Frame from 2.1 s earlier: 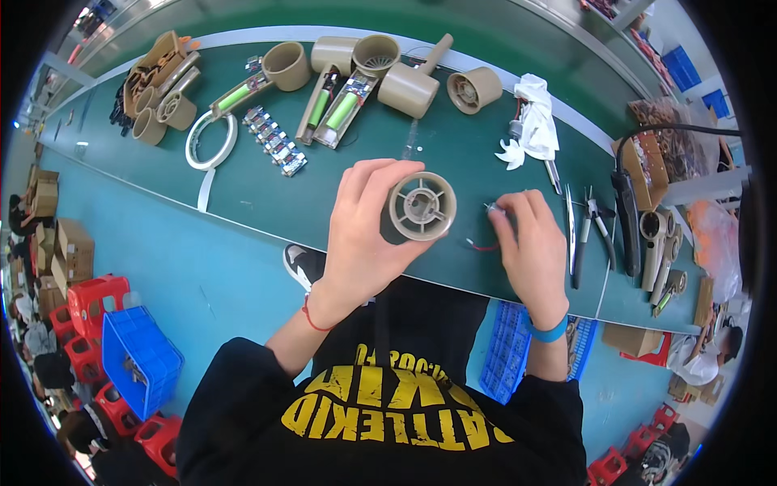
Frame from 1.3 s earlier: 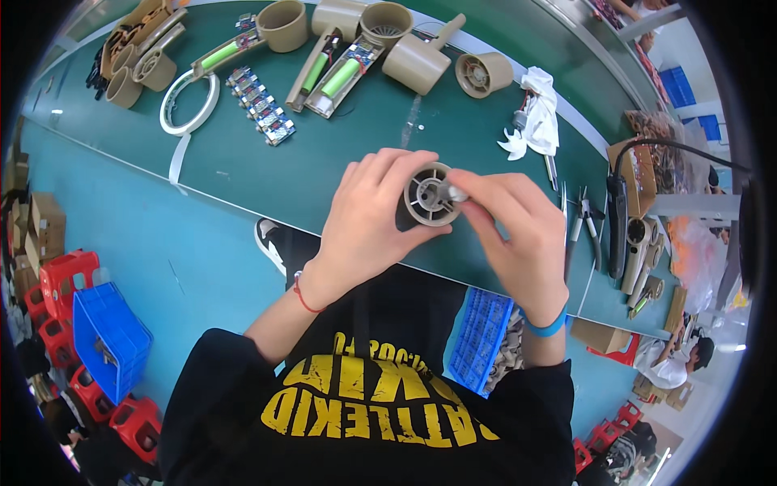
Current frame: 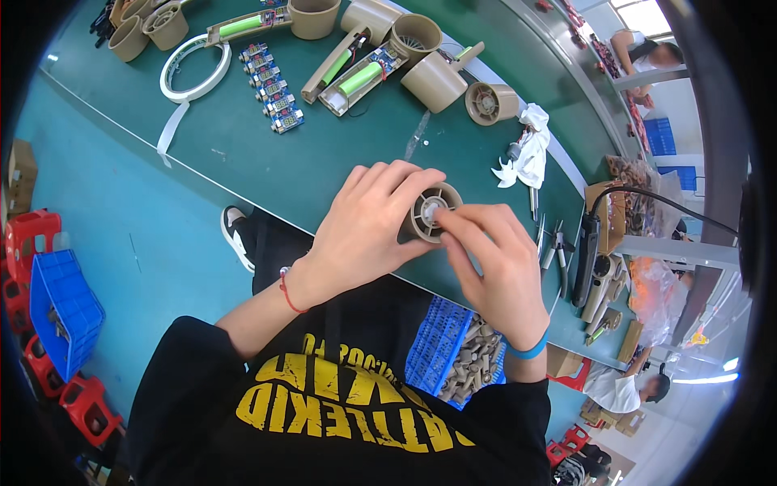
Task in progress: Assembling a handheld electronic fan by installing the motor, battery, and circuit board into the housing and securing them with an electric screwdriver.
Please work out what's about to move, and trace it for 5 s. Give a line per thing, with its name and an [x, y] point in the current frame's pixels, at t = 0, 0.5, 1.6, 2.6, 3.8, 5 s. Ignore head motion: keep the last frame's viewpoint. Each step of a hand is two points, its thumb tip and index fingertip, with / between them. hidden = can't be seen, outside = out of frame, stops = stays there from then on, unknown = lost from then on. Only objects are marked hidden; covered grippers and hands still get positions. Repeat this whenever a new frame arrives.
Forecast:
tan cylindrical motor housing with spokes: [432, 211] [436, 211] [413, 210] [392, 217] [418, 205] [414, 213]
small motor with red and black wires: [432, 211] [434, 211] [415, 210] [404, 215] [423, 202] [411, 211]
left hand: [424, 236]/[440, 178] [429, 237]/[442, 178] [412, 237]/[431, 178] [390, 248]/[416, 187] [407, 222]/[418, 212] [401, 248]/[416, 227]
right hand: [450, 245]/[445, 220] [451, 254]/[461, 243] [425, 233]/[425, 226] [431, 249]/[432, 234] [421, 236]/[433, 221] [425, 270]/[430, 268]

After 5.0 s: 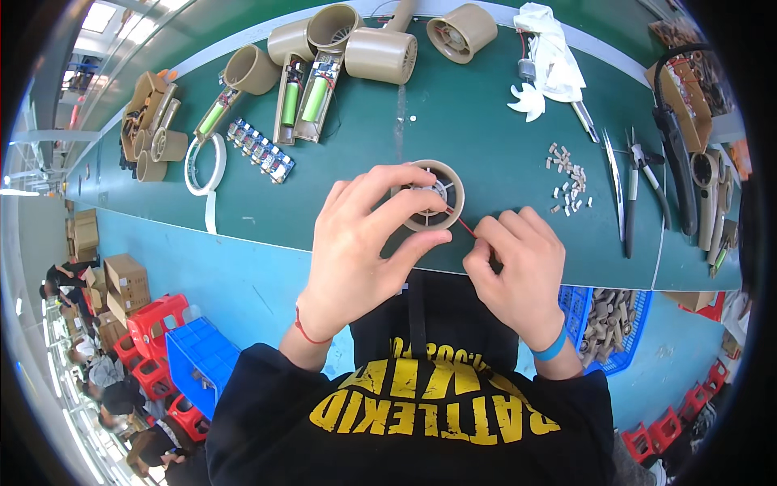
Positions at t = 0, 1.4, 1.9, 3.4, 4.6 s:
tan cylindrical motor housing with spokes: [430, 196] [444, 193] [437, 201] [442, 195] [415, 190]
small motor with red and black wires: [435, 192] [461, 195] [442, 199] [447, 197] hidden
black electric screwdriver: [679, 170] [679, 170] [679, 170] [494, 38] [546, 78]
left hand: [433, 237]/[433, 211] [462, 221]/[449, 183] [457, 227]/[432, 163] [448, 231]/[439, 145] [416, 175]/[407, 146]
right hand: [483, 247]/[485, 244] [477, 219]/[482, 219] [473, 240]/[482, 236] [468, 22]/outside unknown

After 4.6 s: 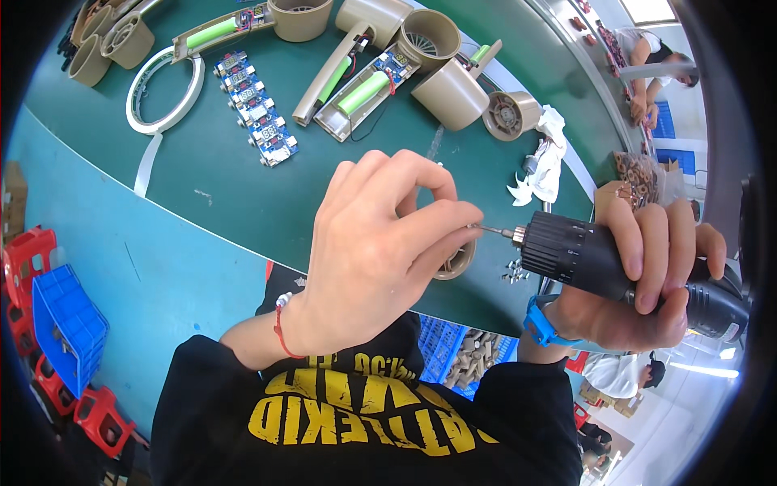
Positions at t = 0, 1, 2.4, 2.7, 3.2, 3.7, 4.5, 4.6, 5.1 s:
tan cylindrical motor housing with spokes: [450, 253] [450, 253] [449, 246] [449, 246] [447, 247] [443, 239] [459, 241] stops
black electric screwdriver: [625, 270] [604, 289] [551, 277] [525, 272] [528, 263] [592, 164] [687, 269] [682, 274] [665, 278]
left hand: [447, 235]/[469, 216] [457, 248]/[480, 230] [446, 271]/[463, 206] [449, 270]/[463, 207] [451, 273]/[459, 213] [442, 271]/[457, 205] [486, 233]/[508, 165] [505, 236]/[540, 178] [485, 238]/[505, 229]
right hand: [674, 328]/[710, 277] [681, 352]/[720, 277] [680, 376]/[646, 288] [664, 387]/[630, 295] [674, 356]/[628, 282] [683, 245]/[615, 107] [736, 293]/[738, 262] unknown

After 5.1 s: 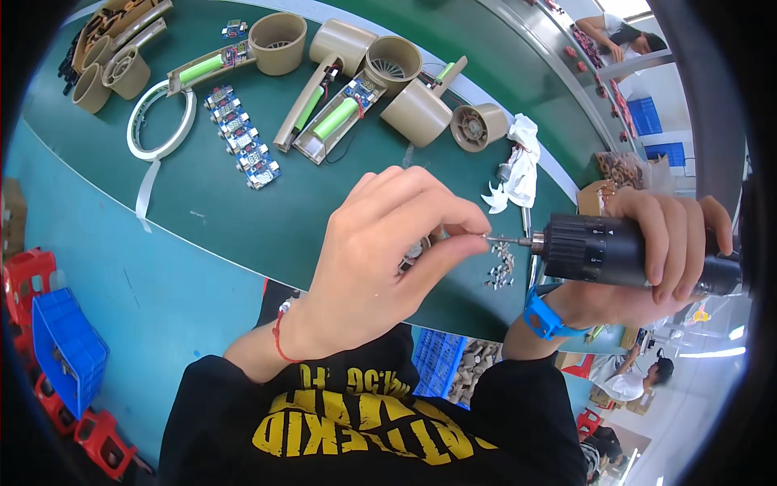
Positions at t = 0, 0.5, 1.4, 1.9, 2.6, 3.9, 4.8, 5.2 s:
black electric screwdriver: [634, 253] [623, 277] [628, 253] [618, 247] [550, 258] [516, 253] [507, 235] [511, 233]
left hand: [452, 240]/[467, 229] [444, 248]/[453, 237] [534, 306]/[524, 278] [535, 309]/[518, 292] [425, 291]/[427, 213] [431, 286]/[430, 220] [431, 280]/[430, 221] [430, 278]/[426, 220]
right hand: [724, 274]/[720, 252] [729, 298]/[719, 287] [678, 290]/[682, 276] [677, 275]/[663, 271] [574, 341]/[616, 290] [540, 337]/[570, 280] [610, 288]/[588, 225] [652, 308]/[566, 236]

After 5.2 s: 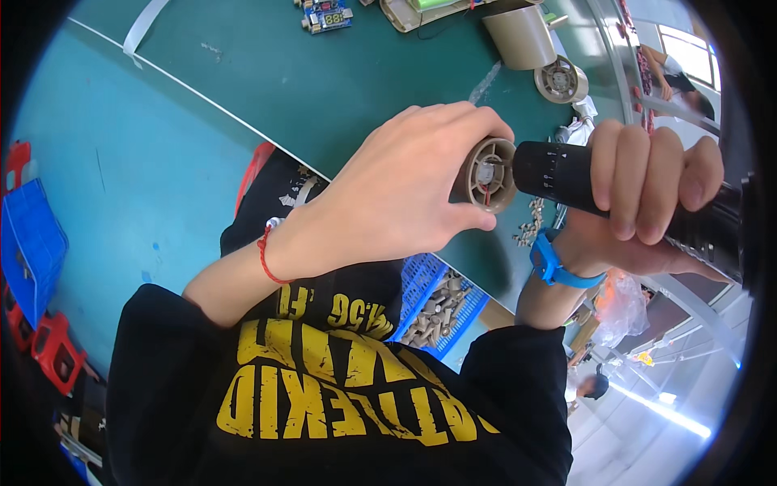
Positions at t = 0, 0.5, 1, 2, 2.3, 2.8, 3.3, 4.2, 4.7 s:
black electric screwdriver: [629, 198] [627, 223] [615, 227] [670, 274] [673, 273] [670, 261] [669, 267] [629, 225] [623, 217]
left hand: [480, 212]/[503, 145] [478, 209]/[503, 144] [478, 211]/[502, 141] [532, 319]/[562, 220] [581, 311]/[574, 251] [578, 281]/[561, 226] [552, 291]/[585, 168] [470, 204]/[493, 149] [469, 206]/[492, 150]
right hand: [716, 319]/[689, 226] [676, 350]/[669, 267] [650, 323]/[667, 272] [726, 302]/[721, 320] [719, 318]/[717, 319] [722, 284]/[707, 286] [721, 311]/[732, 307] [692, 313]/[697, 273] [651, 316]/[691, 276]

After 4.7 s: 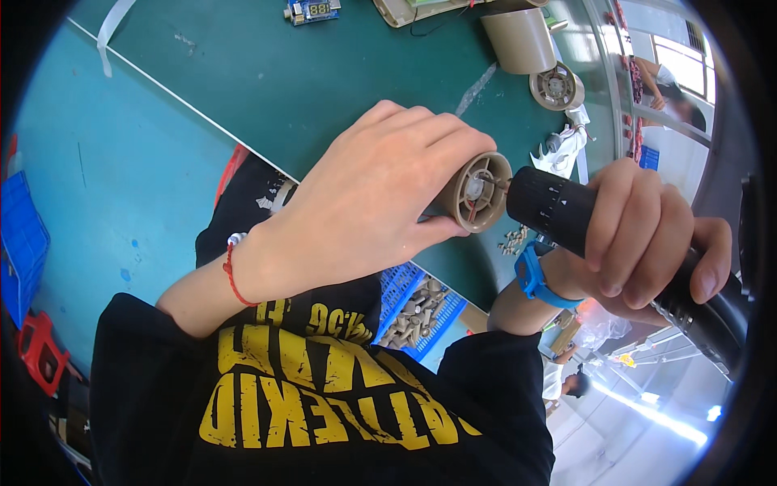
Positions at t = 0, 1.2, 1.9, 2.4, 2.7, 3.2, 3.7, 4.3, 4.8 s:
tan cylindrical motor housing with spokes: [478, 192] [471, 189] [495, 185] [495, 185] [495, 185] [503, 202] [580, 198] [558, 195] [552, 195]
small motor with red and black wires: [475, 188] [470, 185] [494, 184] [494, 184] [494, 184] [500, 210] [584, 203] [556, 201] [554, 196]
black electric screwdriver: [629, 245] [625, 249] [593, 300] [560, 275] [607, 269] stops
tan fan body with green battery and circuit board: [439, 5] [439, 5] [439, 5] [439, 5] outside [415, 20] [443, 155] [450, 162] [448, 180]
left hand: [457, 214]/[484, 158] [453, 214]/[479, 154] [440, 222]/[508, 131] unknown
right hand: [644, 338]/[687, 302] [695, 373]/[679, 268] [606, 308]/[589, 274] [570, 273]/[568, 269] [571, 274]/[598, 263] [446, 235]/[481, 169] [539, 226]/[577, 186] [521, 220]/[540, 176] [517, 212]/[546, 160]

